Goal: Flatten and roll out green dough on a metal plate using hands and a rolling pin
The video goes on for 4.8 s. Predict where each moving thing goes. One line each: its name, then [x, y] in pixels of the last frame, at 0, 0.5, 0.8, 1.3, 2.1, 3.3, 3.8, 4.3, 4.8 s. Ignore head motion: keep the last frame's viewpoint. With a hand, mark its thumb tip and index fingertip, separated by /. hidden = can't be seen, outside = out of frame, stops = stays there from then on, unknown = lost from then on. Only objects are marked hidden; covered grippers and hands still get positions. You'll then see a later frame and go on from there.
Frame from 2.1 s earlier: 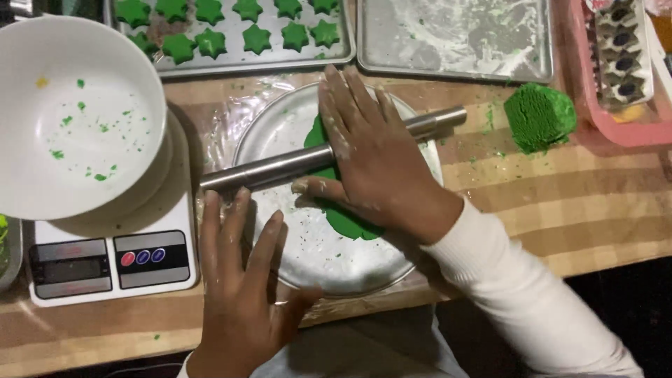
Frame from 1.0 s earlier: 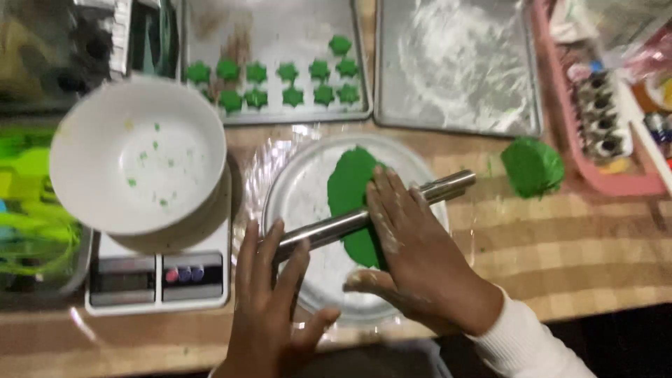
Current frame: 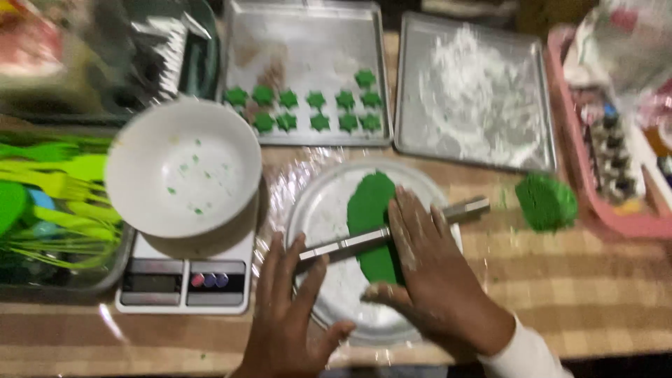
steel rolling pin: [391, 233] [395, 251] [390, 231] [398, 245] [395, 231] [395, 235] [392, 234] [394, 240] [388, 214]
right hand: [363, 295]/[388, 203] [370, 324]/[402, 244] [341, 281]/[396, 203] [354, 313]/[384, 224] [354, 288]/[383, 200] [364, 291]/[388, 203] [356, 297]/[385, 214] [360, 300]/[391, 212] [351, 254]/[381, 172]

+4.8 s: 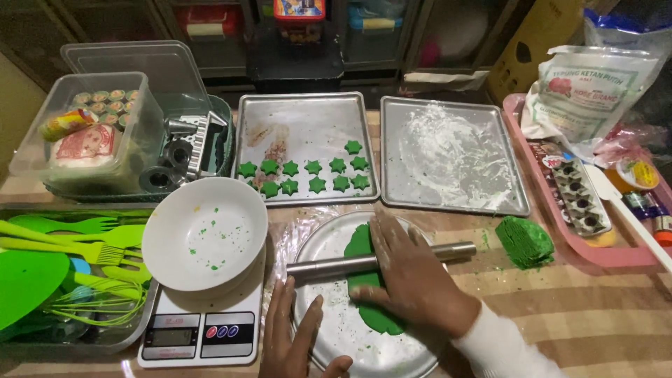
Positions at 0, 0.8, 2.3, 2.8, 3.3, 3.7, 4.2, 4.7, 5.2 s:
steel rolling pin: [380, 261] [386, 280] [382, 267] [380, 245] [385, 296] [374, 237] [381, 289] [376, 260] [375, 249]
left hand: [350, 358]/[321, 298] [349, 361]/[322, 300] [350, 359]/[324, 301] [350, 358]/[324, 302] [328, 366]/[310, 317] [331, 364]/[313, 312] [326, 366]/[310, 312] [324, 363]/[313, 312] [329, 363]/[316, 311]
right hand: [350, 301]/[371, 224] [364, 350]/[375, 257] [354, 318]/[371, 230] [351, 250]/[368, 196] outside/[365, 288] [343, 247]/[339, 194] [360, 376]/[355, 277] [350, 307]/[344, 228] [344, 266]/[347, 201]

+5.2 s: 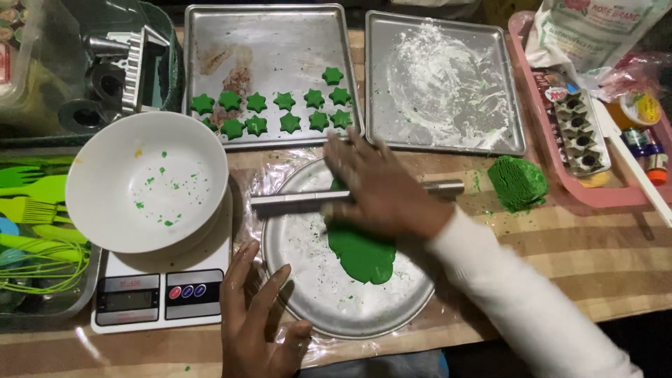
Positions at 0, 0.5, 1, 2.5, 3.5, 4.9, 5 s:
steel rolling pin: [357, 197] [361, 244] [352, 189] [342, 188] [342, 210] [350, 219] [348, 200]
left hand: [305, 328]/[289, 270] [302, 324]/[286, 269] [303, 326]/[288, 269] [302, 325]/[288, 268] [302, 325]/[290, 269] [297, 317]/[285, 264] [298, 316]/[287, 265]
right hand: [322, 217]/[324, 141] [346, 352]/[332, 236] [309, 205]/[304, 138] [292, 202]/[290, 131] [297, 253]/[297, 170] [333, 269]/[324, 188] [323, 215]/[316, 150]

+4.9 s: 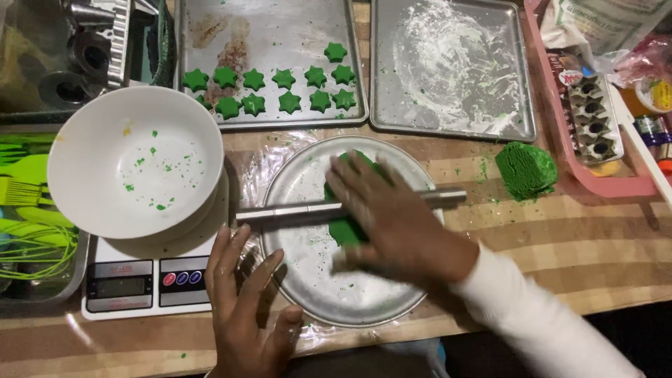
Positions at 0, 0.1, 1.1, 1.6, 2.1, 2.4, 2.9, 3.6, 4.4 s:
steel rolling pin: [351, 208] [349, 187] [345, 187] [351, 219] [350, 206] [361, 233] [340, 191] [345, 199] [363, 180]
left hand: [294, 311]/[282, 255] [296, 311]/[284, 255] [297, 317]/[282, 259] [297, 318]/[287, 260] [299, 316]/[290, 261] [306, 314]/[294, 259] [302, 311]/[290, 258] [312, 295]/[281, 241] [313, 269]/[273, 220]
right hand: [332, 260]/[323, 174] [322, 203]/[315, 133] [301, 213]/[295, 138] [324, 291]/[312, 186] [319, 268]/[306, 174] [341, 297]/[329, 224] [287, 225]/[295, 143] [288, 223]/[318, 144] unknown

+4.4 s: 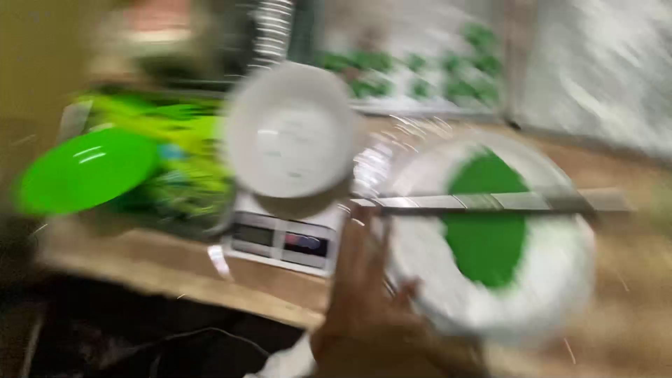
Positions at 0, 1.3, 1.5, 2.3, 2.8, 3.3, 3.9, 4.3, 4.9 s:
steel rolling pin: [488, 203] [462, 259] [454, 219] [462, 229] [464, 269] [458, 191] [461, 255] [471, 276] [472, 254]
left hand: [412, 281]/[382, 224] [404, 309]/[385, 254] [407, 306]/[390, 257] [409, 311]/[392, 257] [404, 311]/[389, 256] [405, 314]/[389, 259] [426, 303]/[411, 221] [428, 289]/[415, 255] [470, 260]/[442, 166]

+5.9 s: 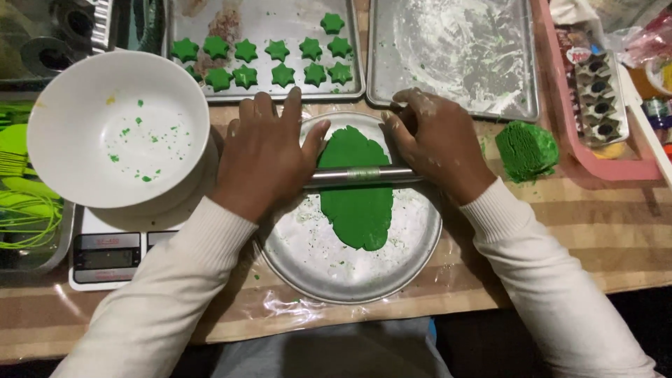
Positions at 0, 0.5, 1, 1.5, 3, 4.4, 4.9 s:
steel rolling pin: [352, 176] [353, 227] [362, 237] [345, 169] [382, 178] [386, 168] [349, 171]
left hand: [327, 128]/[296, 94] [340, 238]/[309, 178] [346, 271]/[319, 211] [320, 220]/[315, 168] [307, 268]/[294, 241] stops
right hand: [387, 116]/[394, 102] [407, 194]/[409, 151] [393, 272]/[398, 208] [360, 175]/[354, 102] [351, 177]/[337, 128] [361, 183]/[343, 124] [280, 190]/[265, 127]

